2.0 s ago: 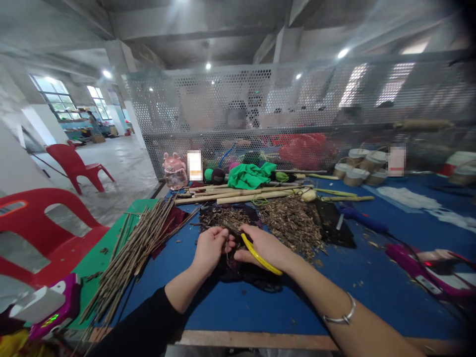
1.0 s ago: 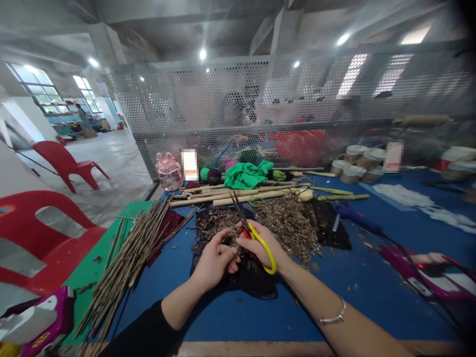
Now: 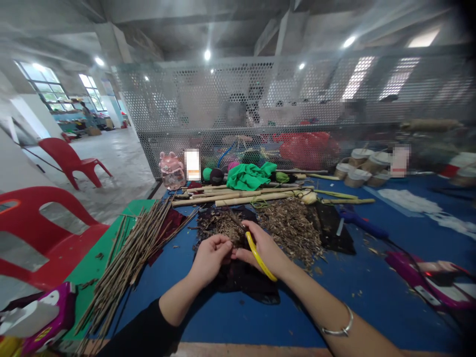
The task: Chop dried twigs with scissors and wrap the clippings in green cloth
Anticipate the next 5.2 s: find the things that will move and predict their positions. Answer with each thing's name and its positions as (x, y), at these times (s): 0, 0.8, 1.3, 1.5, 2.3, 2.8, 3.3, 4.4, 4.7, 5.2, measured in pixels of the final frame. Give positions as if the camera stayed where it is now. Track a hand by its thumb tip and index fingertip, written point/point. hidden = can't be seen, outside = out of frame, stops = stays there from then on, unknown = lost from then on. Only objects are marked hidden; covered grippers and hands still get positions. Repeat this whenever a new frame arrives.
scissors with yellow and red handles: (251, 244) (247, 250) (245, 250) (243, 250) (246, 252) (242, 252) (242, 253) (244, 254) (250, 234) (255, 232)
left hand: (236, 242)/(232, 245) (234, 241)/(230, 245) (230, 238)/(227, 241) (232, 239)/(229, 243) (231, 239)/(227, 244) (231, 239)/(229, 240) (231, 238)/(228, 241) (231, 237)/(227, 243) (239, 248)/(230, 231) (241, 247)/(242, 258)
right hand: (235, 253)/(240, 224) (234, 264)/(236, 234) (232, 253)/(236, 239) (230, 261)/(234, 233) (231, 254)/(241, 252) (227, 266)/(233, 236) (228, 260)/(233, 243) (231, 254)/(240, 252) (237, 243)/(237, 231) (242, 241)/(242, 227)

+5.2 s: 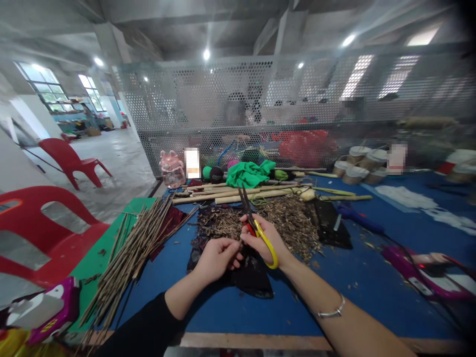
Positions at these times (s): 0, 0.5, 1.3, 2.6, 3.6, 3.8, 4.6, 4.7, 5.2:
scissors with yellow and red handles: (254, 227) (254, 228) (244, 246) (234, 207) (241, 247) (241, 247) (242, 249) (243, 249) (247, 245)
small bunch of dried twigs: (241, 245) (242, 246) (228, 242) (227, 240) stops
left hand: (240, 242)/(241, 252) (243, 245)/(243, 253) (232, 234)/(231, 240) (231, 233)/(231, 241) (231, 233)/(232, 238) (231, 233)/(231, 243) (229, 236)/(231, 238) (229, 236)/(231, 240) (230, 232)/(229, 235)
right hand: (242, 236)/(242, 222) (240, 236)/(240, 223) (230, 258)/(234, 232) (240, 207)/(230, 200) (228, 261)/(234, 231) (227, 259)/(234, 236) (229, 264)/(235, 234) (229, 262)/(235, 238) (234, 249)/(244, 235)

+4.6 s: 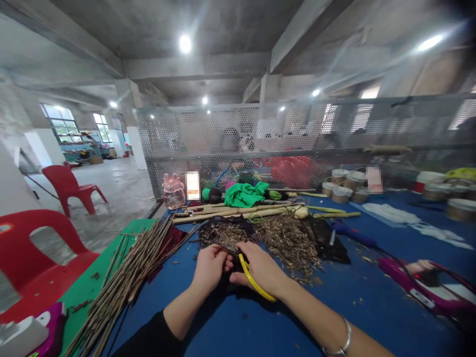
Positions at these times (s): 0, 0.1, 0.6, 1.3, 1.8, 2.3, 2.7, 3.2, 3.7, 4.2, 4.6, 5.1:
right hand: (230, 280)/(235, 250) (230, 277)/(235, 254) (235, 263)/(243, 250) (234, 280)/(239, 255) (235, 268)/(241, 244) (234, 272)/(239, 253) (233, 281)/(237, 250) (233, 276)/(239, 252) (233, 272)/(240, 259) (230, 278)/(235, 251) (234, 266)/(239, 254) (234, 276)/(237, 256)

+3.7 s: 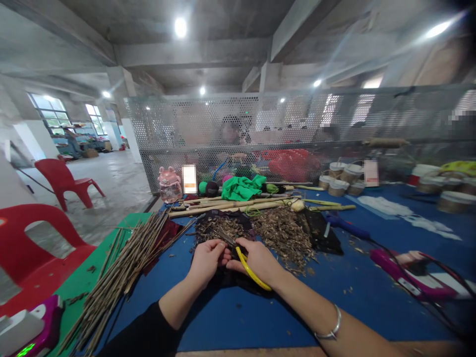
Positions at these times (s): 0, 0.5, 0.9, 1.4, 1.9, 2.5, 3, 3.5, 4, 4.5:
scissors with yellow and red handles: (240, 256) (238, 258) (242, 255) (240, 257) (248, 250) (251, 247) stops
left hand: (229, 243)/(229, 247) (228, 242)/(229, 245) (226, 240)/(226, 244) (225, 245)/(229, 248) (223, 244)/(222, 245) (189, 231)/(190, 232) (192, 301)/(189, 300) (201, 229)/(201, 230) (195, 227)/(196, 229) (206, 230)/(208, 230)
right hand: (229, 264)/(235, 252) (226, 270)/(231, 244) (230, 258)/(235, 247) (230, 269)/(233, 249) (237, 254)/(241, 240) (256, 245)/(246, 237) stops

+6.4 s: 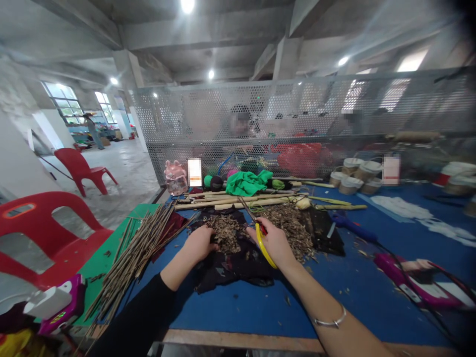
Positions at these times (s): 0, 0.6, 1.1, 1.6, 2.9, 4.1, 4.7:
left hand: (217, 247)/(215, 236) (247, 228)/(243, 223) (241, 223)/(242, 222) (234, 222)/(228, 212) (233, 241)/(232, 226) (215, 217)/(210, 217) (207, 209)/(205, 212)
right hand: (251, 230)/(253, 222) (255, 232)/(257, 221) (252, 240)/(250, 226) (259, 242)/(251, 229) (258, 240)/(251, 230) stops

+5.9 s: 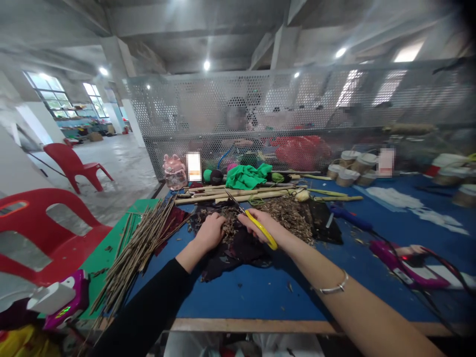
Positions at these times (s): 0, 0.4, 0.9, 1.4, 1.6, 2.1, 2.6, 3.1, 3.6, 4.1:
scissors with yellow and red handles: (251, 218) (253, 217) (242, 225) (244, 228) (244, 227) (245, 227) (275, 245) (245, 239) (246, 243) (267, 249)
left hand: (223, 228)/(227, 222) (204, 234)/(205, 215) (193, 227)/(194, 225) (198, 220)/(200, 221) (193, 211)/(195, 213) (229, 232)/(225, 219) (224, 233)/(217, 223) (220, 234)/(226, 228) (217, 233)/(221, 228) (219, 234)/(209, 225)
right hand: (238, 217)/(243, 222) (238, 216)/(245, 222) (231, 224)/(237, 225) (235, 227)/(239, 222) (235, 226)/(239, 223) (233, 225)/(239, 223) (254, 230)/(261, 250) (230, 222)/(240, 248) (227, 233)/(244, 251) (246, 226)/(253, 256)

